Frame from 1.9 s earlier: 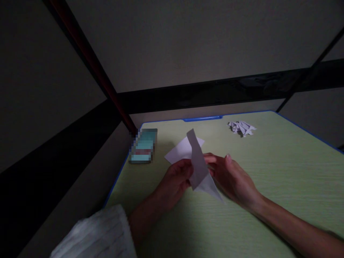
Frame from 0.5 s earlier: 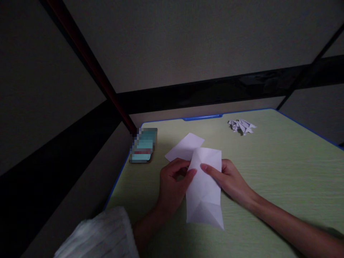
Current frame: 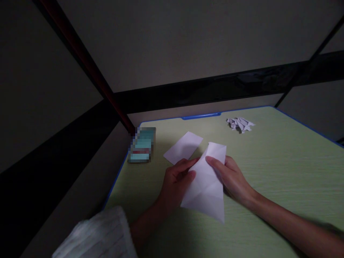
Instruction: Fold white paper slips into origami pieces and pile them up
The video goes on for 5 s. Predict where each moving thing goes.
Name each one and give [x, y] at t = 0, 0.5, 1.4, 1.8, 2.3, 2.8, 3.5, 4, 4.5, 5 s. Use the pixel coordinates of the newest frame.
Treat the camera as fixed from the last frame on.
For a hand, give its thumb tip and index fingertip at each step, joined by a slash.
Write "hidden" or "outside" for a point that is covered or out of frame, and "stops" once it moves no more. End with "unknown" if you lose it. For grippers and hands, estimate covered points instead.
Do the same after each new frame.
creased white paper slip: [207, 183] [203, 178] [213, 196] [219, 205] [213, 203] [211, 196] [207, 201] [205, 191] stops
left hand: [198, 173]/[201, 159] [192, 168]/[193, 161] [192, 171]/[200, 161] [206, 177]/[194, 193] [201, 175]/[200, 185] [199, 173]/[197, 182] [197, 170]/[195, 181] [198, 169]/[200, 176] [197, 172]/[200, 173] [196, 174]/[199, 172]
right hand: [206, 158]/[200, 163] [206, 160]/[203, 159] [220, 162]/[219, 165] [217, 170]/[217, 176] [213, 170]/[207, 163] [201, 171]/[202, 165] [197, 175]/[201, 173] [197, 165]/[206, 168] [202, 168]/[197, 162] [209, 168]/[205, 174]

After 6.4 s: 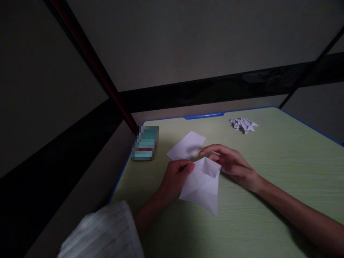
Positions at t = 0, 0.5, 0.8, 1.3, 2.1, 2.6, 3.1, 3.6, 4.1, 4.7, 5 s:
creased white paper slip: [203, 184] [208, 195] [206, 193] [205, 186] [212, 190] [214, 187] [210, 186] [210, 189] [209, 190] [209, 190] [215, 187]
left hand: [196, 165]/[194, 175] [202, 173]/[201, 183] [198, 171]/[196, 184] [198, 167]/[194, 178] [202, 170]/[197, 183] [192, 156]/[194, 169] [140, 128]/[141, 124] [141, 143]/[139, 147] [143, 150]/[138, 148] [142, 131]/[141, 132] [199, 155]/[202, 160]
right hand: [221, 167]/[205, 154] [203, 170]/[210, 178] [200, 170]/[206, 176] [207, 159]/[207, 167] [209, 165]/[207, 168] [209, 164]/[205, 163] [205, 165]/[201, 163] [204, 166]/[199, 164] [205, 167]/[199, 166] [207, 166]/[201, 166] [215, 164]/[211, 161]

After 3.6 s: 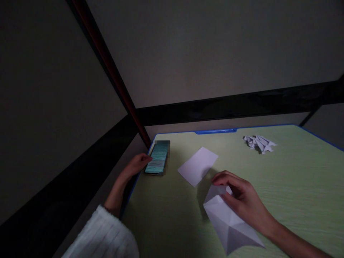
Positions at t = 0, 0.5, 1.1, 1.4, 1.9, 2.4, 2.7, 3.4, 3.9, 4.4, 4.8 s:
creased white paper slip: [227, 219] [226, 220] [226, 220] [233, 217] [231, 215] [226, 214] [224, 213] [224, 220] [223, 222] [226, 222] [220, 209]
left hand: [154, 158]/[151, 161] [156, 165]/[150, 161] [157, 148]/[156, 148] [214, 179]/[217, 183] [220, 189]/[216, 202] [216, 189]/[214, 203] [213, 187]/[213, 199] [217, 190]/[214, 200] [216, 189]/[211, 203] [220, 193]/[213, 203] [213, 184]/[211, 193]
right hand: [219, 190]/[213, 188] [219, 191]/[214, 190] [222, 191]/[216, 190] [231, 190]/[227, 188] [232, 189]/[225, 186] [228, 189]/[224, 192] [222, 194]/[214, 186] [220, 191]/[219, 184] [222, 189]/[221, 187] [219, 187]/[219, 189] [221, 190]/[226, 194]

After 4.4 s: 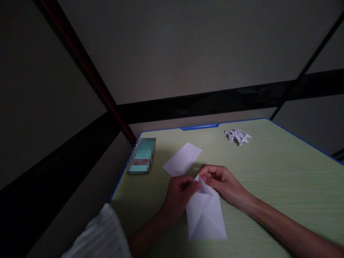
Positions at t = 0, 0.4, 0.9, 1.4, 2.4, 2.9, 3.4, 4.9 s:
creased white paper slip: [205, 211] [200, 200] [202, 196] [203, 198] [202, 202] [205, 214] [201, 208] [197, 168]
left hand: [200, 184]/[195, 194] [195, 177]/[193, 185] [197, 178]/[198, 183] [200, 182]/[197, 182] [191, 174]/[189, 184] [197, 181]/[191, 195] [194, 181]/[194, 193] [194, 174]/[194, 177]
right hand: [199, 178]/[199, 181] [200, 181]/[206, 185] [200, 179]/[204, 183] [197, 181]/[206, 183] [196, 182]/[198, 185] [196, 187]/[206, 196] [194, 183]/[203, 192] [195, 185]/[196, 182]

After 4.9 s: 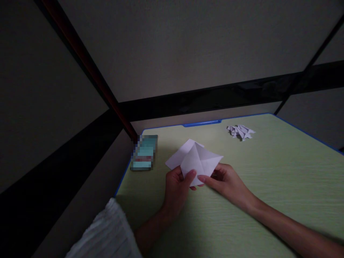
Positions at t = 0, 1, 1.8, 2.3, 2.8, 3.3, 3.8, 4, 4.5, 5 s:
creased white paper slip: [199, 163] [204, 168] [208, 172] [209, 174] [206, 173] [207, 180] [209, 179] [210, 179] [209, 180] [208, 181]
left hand: [197, 170]/[197, 172] [196, 168]/[198, 178] [198, 172]/[203, 174] [197, 174]/[206, 168] [197, 172]/[200, 174] [201, 175]/[200, 174] [201, 175]/[200, 182] [198, 173]/[197, 187] [202, 176]/[201, 187] [202, 174]/[199, 187]
right hand: [198, 180]/[199, 177] [199, 174]/[203, 178] [204, 168]/[202, 171] [205, 165]/[202, 170] [200, 181]/[199, 172] [204, 176]/[202, 168] [206, 173]/[205, 170] [206, 173]/[203, 169] [205, 174]/[202, 170] [203, 183]/[200, 175]

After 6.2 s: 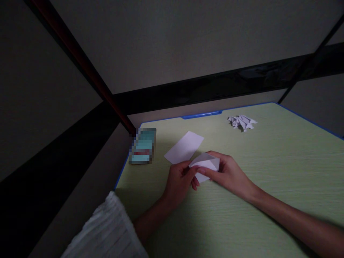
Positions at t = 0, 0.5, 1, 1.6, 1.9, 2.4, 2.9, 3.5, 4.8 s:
creased white paper slip: [205, 166] [206, 167] [207, 168] [210, 167] [210, 164] [209, 166] [209, 174] stops
left hand: [200, 165]/[204, 171] [201, 167]/[203, 173] [202, 168]/[202, 174] [201, 167]/[201, 176] [197, 163]/[197, 173] [192, 162]/[194, 173] [191, 162]/[192, 171] [193, 159]/[192, 175] [199, 167]/[200, 180]
right hand: [198, 169]/[198, 166] [199, 175]/[192, 158] [199, 173]/[194, 161] [204, 161]/[204, 160] [207, 157]/[203, 156] [204, 159]/[203, 160] [207, 167]/[207, 174] [207, 166]/[205, 172] [202, 171]/[197, 168]

